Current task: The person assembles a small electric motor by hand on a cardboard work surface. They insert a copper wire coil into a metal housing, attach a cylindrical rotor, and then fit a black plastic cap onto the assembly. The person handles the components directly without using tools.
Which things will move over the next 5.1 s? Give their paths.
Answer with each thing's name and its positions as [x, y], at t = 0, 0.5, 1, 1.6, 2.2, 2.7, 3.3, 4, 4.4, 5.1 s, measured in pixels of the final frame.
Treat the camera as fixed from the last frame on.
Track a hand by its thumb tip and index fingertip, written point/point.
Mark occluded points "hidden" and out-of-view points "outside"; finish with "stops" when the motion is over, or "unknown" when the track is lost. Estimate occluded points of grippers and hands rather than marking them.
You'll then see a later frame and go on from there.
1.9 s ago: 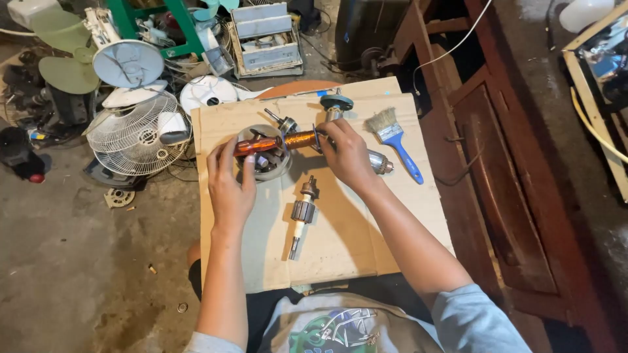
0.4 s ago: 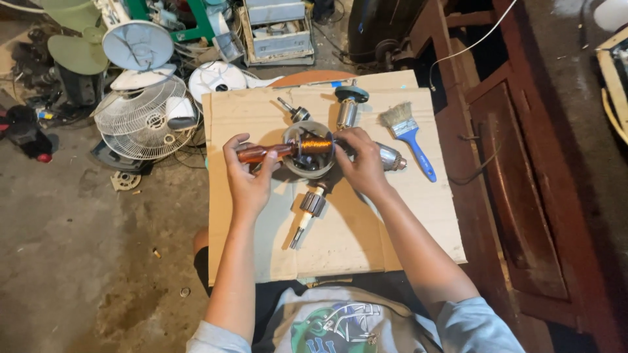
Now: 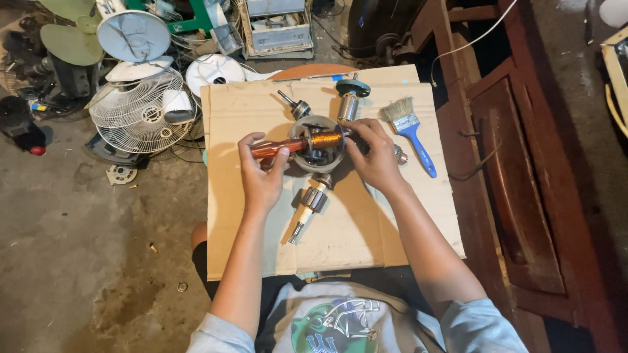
red-handled screwdriver: [285, 147] [284, 149] [285, 149] [275, 152] [269, 156] [268, 158] [294, 158] [292, 178] [282, 175] [274, 157]
spool of bright copper wire: [325, 139] [324, 145] [323, 146] [328, 146] [328, 147] [323, 150] [315, 154] [319, 170] [308, 166] [299, 147]
black spool with dark wire: hidden hidden hidden hidden hidden hidden hidden [373, 137] [362, 149] [372, 148]
left hand: [284, 150]/[259, 134] [278, 158]/[257, 139] [282, 159]/[259, 141] [269, 155]/[246, 145] [258, 156]/[236, 151] [258, 156]/[235, 148] [323, 168]/[298, 148] [317, 184]/[294, 175] [303, 180]/[285, 175] [298, 160]/[275, 155]
right hand: [347, 140]/[344, 124] [357, 164]/[352, 159] [342, 235]/[336, 235] [347, 227]/[344, 224] [332, 170]/[337, 138] [319, 165]/[321, 129] [317, 142]/[334, 137] [397, 132]/[390, 128] [384, 140]/[365, 137] [392, 141]/[378, 142]

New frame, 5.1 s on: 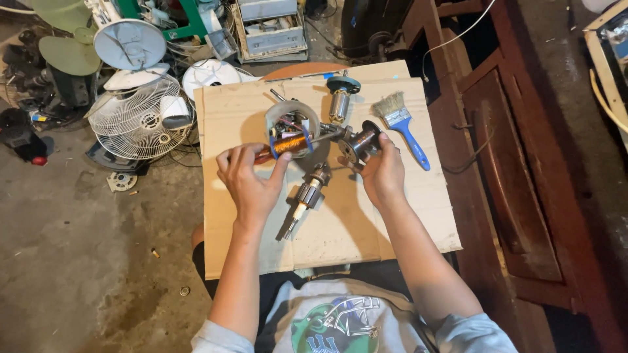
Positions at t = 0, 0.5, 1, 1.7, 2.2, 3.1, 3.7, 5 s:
red-handled screwdriver: [265, 154] [272, 127] [266, 132] stops
spool of bright copper wire: [289, 143] [299, 123] stops
black spool with dark wire: [362, 142] [363, 142] [346, 173] [337, 185] [310, 173] [300, 222] [294, 187] [318, 214]
left hand: [289, 156]/[266, 151] [292, 136]/[267, 112] [351, 195]/[332, 161] [326, 208]/[320, 172] [307, 197]/[289, 168] [281, 227]/[297, 194] [300, 210]/[288, 186] [318, 231]/[309, 194]
right hand: [381, 134]/[368, 135] [383, 136]/[377, 136] [365, 166]/[360, 146] [337, 189]/[363, 136] [331, 203]/[325, 194] [312, 204]/[307, 200] [319, 219]/[325, 220] [334, 224]/[328, 220]

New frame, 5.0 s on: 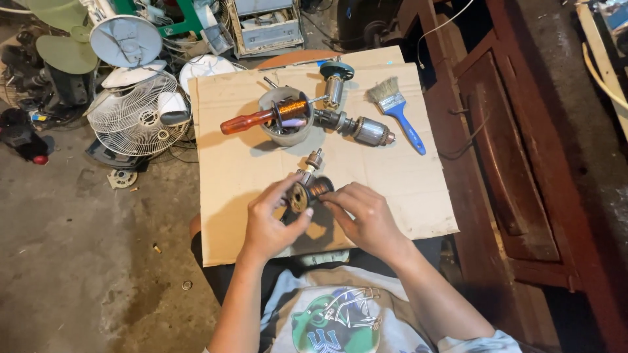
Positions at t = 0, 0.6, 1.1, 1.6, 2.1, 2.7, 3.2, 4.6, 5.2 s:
black spool with dark wire: [310, 193] [329, 208] [345, 172] [379, 121] [369, 100] [364, 95] stops
bare slotted rotor with white shaft: [308, 174] [308, 174] [308, 174] [308, 174] [308, 174] [308, 174] [308, 174] [307, 186] [305, 183]
left hand: [310, 210]/[300, 174] [306, 207]/[322, 184] [345, 196]/[328, 164] [376, 135]/[366, 94] [378, 91]/[362, 72] [303, 108]/[301, 96] [277, 120]/[267, 96] [306, 193]/[308, 185] [313, 193]/[305, 169]
right hand: [326, 202]/[320, 199] [338, 193]/[335, 191] [343, 174]/[343, 157] [368, 120]/[385, 100] [370, 102]/[371, 69] [327, 105]/[318, 77] [319, 140]/[326, 140] [361, 203]/[348, 193] [360, 182]/[347, 182]

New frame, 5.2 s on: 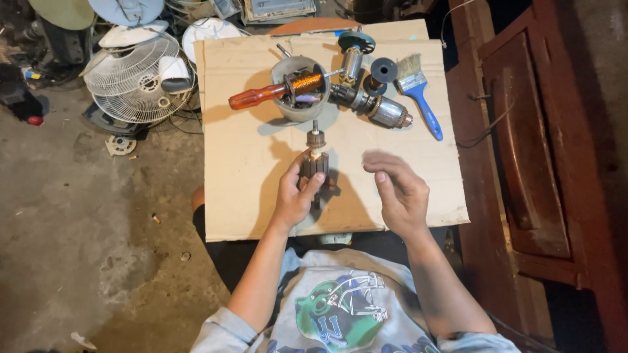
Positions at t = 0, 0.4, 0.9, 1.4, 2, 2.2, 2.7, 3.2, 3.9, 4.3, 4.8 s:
left hand: [322, 177]/[315, 151] [331, 181]/[317, 149] [323, 176]/[311, 137] [313, 167]/[303, 131] [315, 168]/[310, 134] [319, 173]/[309, 139] [319, 173]/[314, 141] [319, 174]/[314, 142] [322, 175]/[319, 139] [326, 178]/[323, 141] [328, 180]/[322, 145]
right hand: [377, 170]/[363, 168] [352, 175]/[345, 175] [348, 175]/[341, 174] [345, 176]/[337, 174] [337, 178]/[341, 177] [337, 168]/[341, 169] [330, 164]/[336, 164] [331, 169]/[335, 164] [336, 171]/[336, 167] [334, 169]/[335, 164] [337, 164]/[337, 160]

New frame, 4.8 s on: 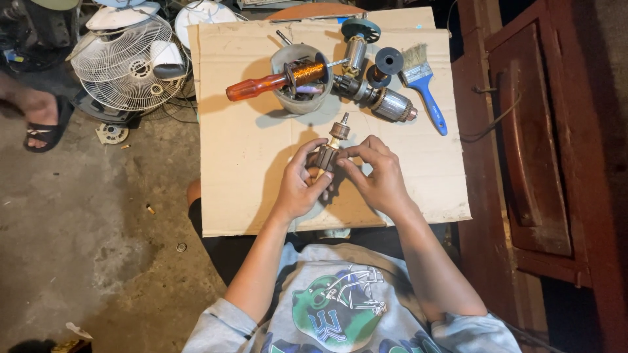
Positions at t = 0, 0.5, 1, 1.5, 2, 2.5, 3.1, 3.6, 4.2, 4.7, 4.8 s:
bare slotted rotor with white shaft: [327, 158] [332, 163] [330, 175] [324, 182] [325, 186] [323, 185] [319, 181] [299, 161] [305, 165] stops
left hand: [330, 177]/[325, 140] [335, 182]/[331, 146] [328, 190]/[326, 154] [327, 198]/[315, 162] [326, 204]/[318, 166] [325, 206]/[316, 169] [328, 204]/[313, 165] [305, 174]/[292, 138] [304, 181]/[303, 141] [312, 184]/[306, 144] [313, 185]/[306, 146]
right hand: [340, 160]/[341, 156] [347, 154]/[347, 153] [347, 161]/[348, 158] [343, 168]/[345, 165] [342, 168]/[344, 165] [342, 171]/[343, 169] [343, 178]/[337, 181] [349, 167]/[345, 164] [327, 164]/[326, 163] stops

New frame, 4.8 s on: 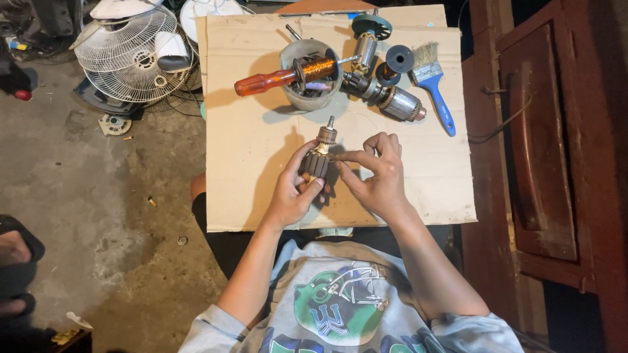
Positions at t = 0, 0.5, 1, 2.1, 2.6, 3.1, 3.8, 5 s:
bare slotted rotor with white shaft: [316, 164] [316, 161] [318, 162] [324, 169] [323, 172] [321, 172] [311, 166] [302, 170]
left hand: [320, 183]/[315, 143] [321, 186]/[312, 138] [321, 181]/[317, 138] [329, 187]/[316, 157] [327, 185]/[314, 159] [328, 185]/[315, 158] [325, 181]/[304, 158] [315, 182]/[298, 159]
right hand: [338, 161]/[339, 160] [335, 170]/[336, 164] [338, 162]/[342, 161] [342, 160]/[347, 156] [342, 158]/[341, 155] [338, 161]/[338, 161] [337, 170]/[328, 165] [336, 172]/[326, 170]

